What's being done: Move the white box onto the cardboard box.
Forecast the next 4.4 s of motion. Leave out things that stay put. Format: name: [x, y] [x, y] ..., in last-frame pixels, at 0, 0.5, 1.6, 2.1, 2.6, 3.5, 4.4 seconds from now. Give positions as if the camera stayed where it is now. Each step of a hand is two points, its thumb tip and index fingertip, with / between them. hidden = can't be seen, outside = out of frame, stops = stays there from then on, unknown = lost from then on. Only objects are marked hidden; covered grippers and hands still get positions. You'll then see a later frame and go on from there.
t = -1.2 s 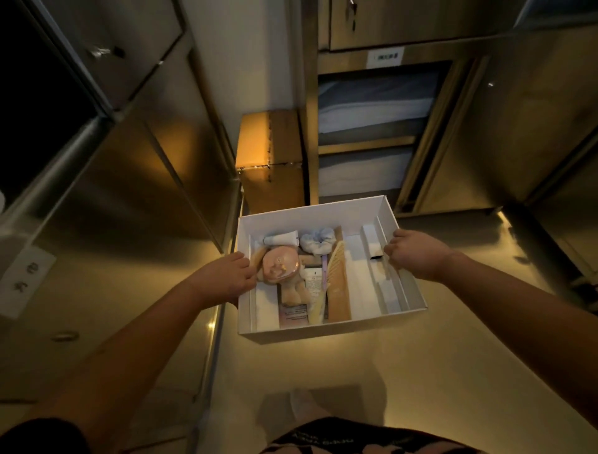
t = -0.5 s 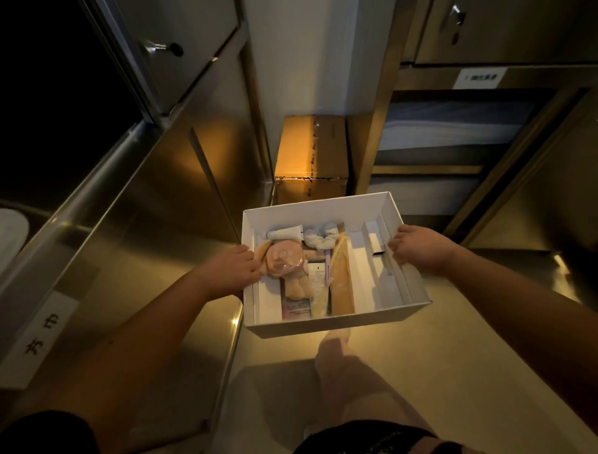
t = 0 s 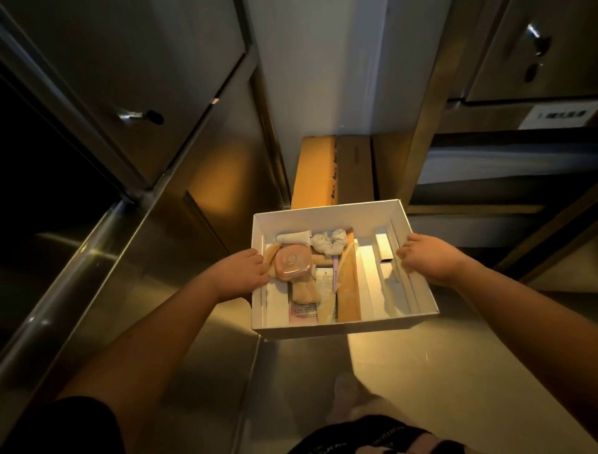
white open box of toiletries: [338, 269] [337, 224] [324, 190] [329, 190] [328, 188] [326, 186] [326, 164]
left hand: [254, 284]/[271, 273] [266, 237]/[280, 230] [275, 194]/[285, 193] [283, 192]/[291, 193] [280, 197]/[293, 190] [309, 203]/[296, 189] [312, 180]/[297, 165]
right hand: [411, 274]/[398, 262] [399, 225]/[387, 219] [370, 194]/[365, 191] [375, 196]/[369, 193] [373, 197]/[367, 194] [344, 201]/[354, 191] [346, 174]/[358, 162]

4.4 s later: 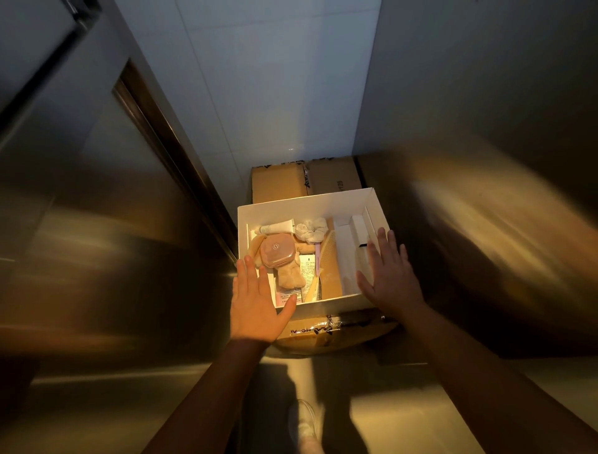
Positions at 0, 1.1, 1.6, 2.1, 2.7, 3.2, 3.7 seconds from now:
white open box of toiletries: [314, 252] [309, 182] [309, 170] [311, 161] [308, 152] stops
left hand: [292, 290]/[258, 256] [292, 215]/[268, 192] [293, 197]/[271, 178] [295, 185]/[275, 171] [294, 175]/[273, 160] stops
right hand: [354, 268]/[368, 236] [344, 194]/[357, 173] [343, 182]/[357, 165] [344, 172]/[356, 158] [341, 161]/[350, 148] stops

